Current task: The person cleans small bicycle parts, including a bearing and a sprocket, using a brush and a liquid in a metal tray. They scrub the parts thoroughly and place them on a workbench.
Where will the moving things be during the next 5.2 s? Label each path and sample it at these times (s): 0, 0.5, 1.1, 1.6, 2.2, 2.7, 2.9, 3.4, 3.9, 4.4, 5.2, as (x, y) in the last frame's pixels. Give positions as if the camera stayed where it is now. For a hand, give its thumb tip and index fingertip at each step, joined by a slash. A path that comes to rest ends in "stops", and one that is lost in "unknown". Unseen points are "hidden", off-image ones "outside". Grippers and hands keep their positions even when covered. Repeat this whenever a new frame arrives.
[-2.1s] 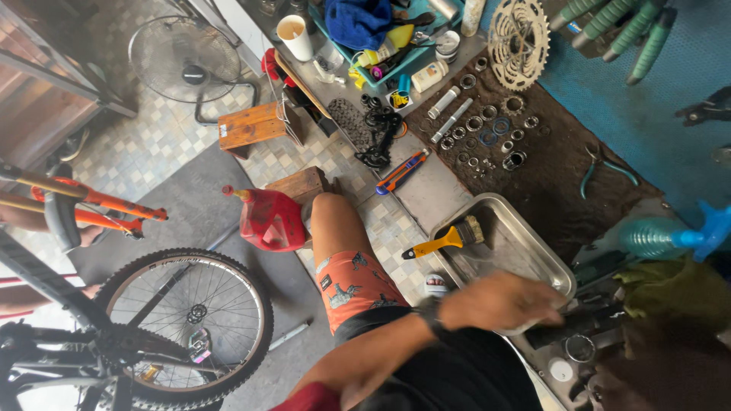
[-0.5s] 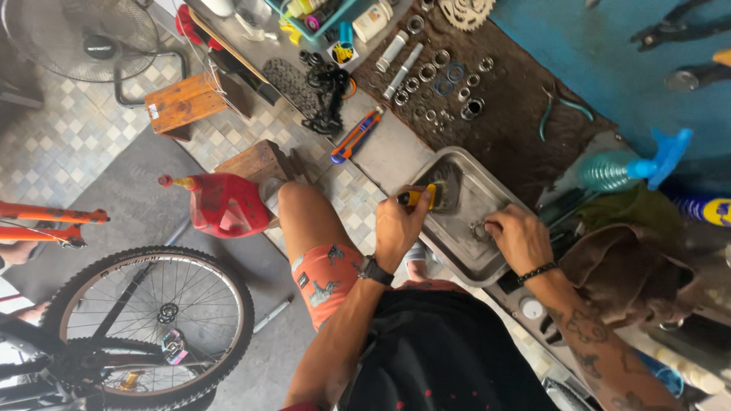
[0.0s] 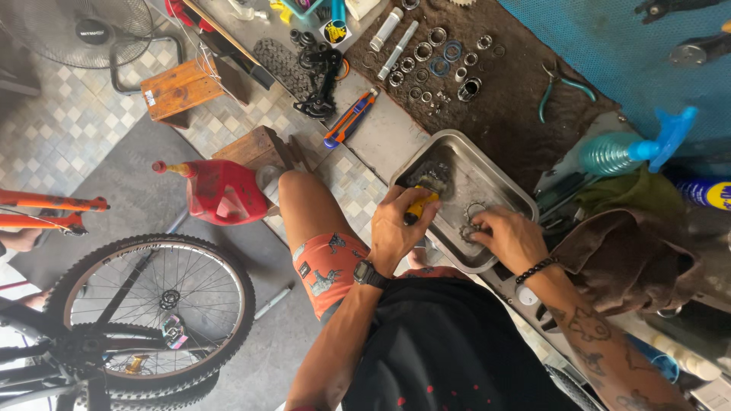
yellow-handled paintbrush: (425, 198) (434, 189) (440, 211) (431, 203) (424, 206) (441, 207) (436, 207) (422, 198) (438, 203) (436, 205) (427, 200)
small silver sprocket: (475, 213) (477, 227) (470, 200) (459, 197) (461, 201) (467, 200) (463, 199) (455, 200) (460, 201) (464, 207) (460, 211)
left hand: (433, 204)/(426, 192) (435, 204)/(423, 185) (444, 210)/(444, 191) (439, 205)/(442, 189) (434, 206)/(431, 189) (446, 207)/(447, 189) (443, 207)/(445, 188) (432, 198)/(434, 183) (448, 206)/(449, 188) (444, 205)/(448, 190) (437, 195)/(433, 183)
right hand: (474, 232)/(481, 219) (467, 227)/(480, 216) (458, 208)/(459, 186) (460, 208)/(464, 186) (468, 196)/(470, 188) (464, 201)/(460, 183) (463, 204)/(459, 184) (463, 209)/(459, 188) (461, 211)/(462, 188) (456, 217)/(458, 194) (464, 209)/(463, 198)

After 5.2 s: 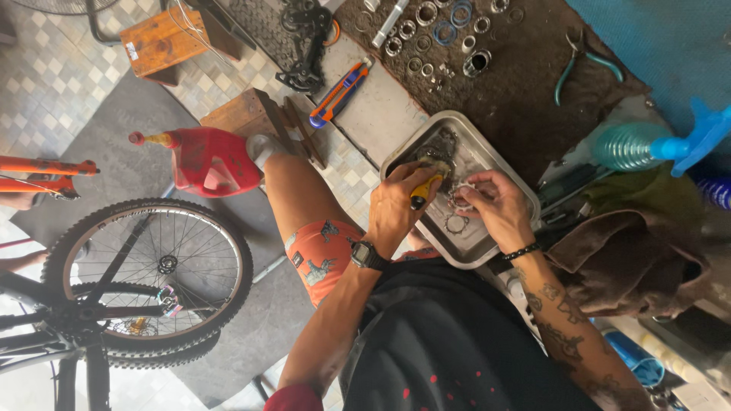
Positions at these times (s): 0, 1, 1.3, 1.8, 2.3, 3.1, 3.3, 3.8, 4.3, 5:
yellow-handled paintbrush: (427, 184) (423, 182) (440, 192) (434, 191) (422, 182) (433, 189) (430, 189) (431, 186) stops
left hand: (438, 181)/(434, 167) (437, 181)/(435, 167) (447, 188)/(445, 173) (446, 195)/(447, 181) (433, 182)/(431, 168) (446, 194)/(445, 179) (445, 193)/(443, 178) (444, 186)/(442, 174) (443, 187)/(443, 175) (443, 181)/(441, 169)
right hand: (467, 193)/(467, 180) (466, 198)/(464, 171) (465, 195)/(465, 169) (459, 202)/(460, 177) (462, 199)/(461, 177) (455, 202)/(457, 175) (456, 201)/(458, 175) (456, 198)/(458, 173) stops

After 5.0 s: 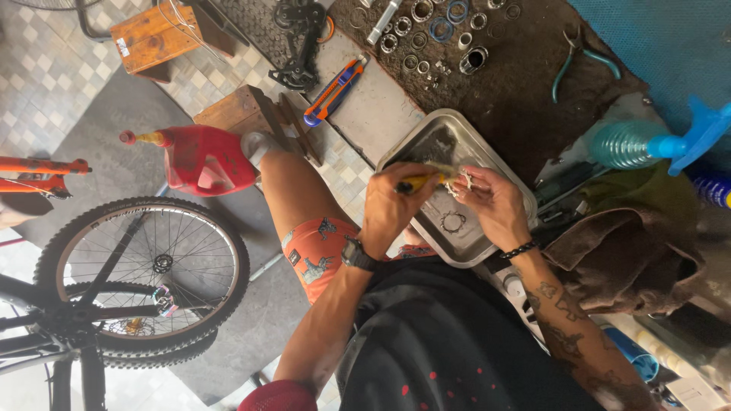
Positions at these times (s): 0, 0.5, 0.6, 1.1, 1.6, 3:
yellow-handled paintbrush: (427, 180) (424, 189) (426, 186) (436, 195) (426, 198) (429, 188)
small silver sprocket: (459, 184) (458, 168) (464, 168) (464, 166) (466, 164) (467, 184)
left hand: (441, 179)/(438, 167) (439, 182)/(438, 173) (432, 178)/(435, 175) (442, 192)/(438, 170) (434, 193)/(431, 177) (449, 187)/(445, 171)
right hand: (458, 193)/(462, 167) (465, 183)/(467, 157) (467, 181)/(468, 158) (469, 172)/(470, 159) (472, 168)/(476, 150) (472, 190)/(472, 167)

